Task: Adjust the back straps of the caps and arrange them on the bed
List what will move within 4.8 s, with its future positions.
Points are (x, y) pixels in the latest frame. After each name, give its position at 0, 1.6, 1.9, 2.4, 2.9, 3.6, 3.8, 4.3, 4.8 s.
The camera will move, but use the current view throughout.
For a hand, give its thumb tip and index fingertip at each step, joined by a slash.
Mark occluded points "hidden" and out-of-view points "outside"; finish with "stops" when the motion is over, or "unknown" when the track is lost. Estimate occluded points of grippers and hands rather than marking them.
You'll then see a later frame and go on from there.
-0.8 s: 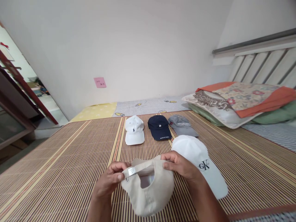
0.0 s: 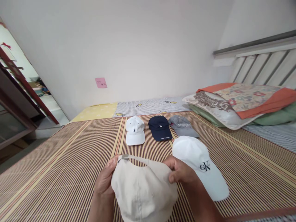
beige baseball cap: (145, 191) (151, 181) (151, 181) (150, 176) (150, 174) (153, 179) (155, 178) (151, 176) (151, 173)
left hand: (119, 160)/(121, 158) (127, 156)/(133, 151) (127, 156)/(132, 151) (132, 154)/(137, 152) (133, 156)/(136, 153) (136, 157)/(142, 156) (136, 157)/(142, 155) (134, 157)/(137, 153) (134, 156)/(138, 152)
right hand: (170, 181)/(162, 182) (164, 150)/(154, 149) (164, 150)/(153, 152) (160, 148)/(155, 148) (160, 149)/(157, 149) (165, 149)/(155, 150) (167, 147)/(156, 149) (162, 147)/(155, 148) (161, 148)/(158, 149)

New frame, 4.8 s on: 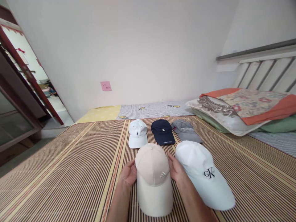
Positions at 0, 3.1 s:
left hand: (136, 160)/(141, 155) (127, 167)/(130, 164)
right hand: (165, 152)/(161, 153) (170, 165)/(169, 167)

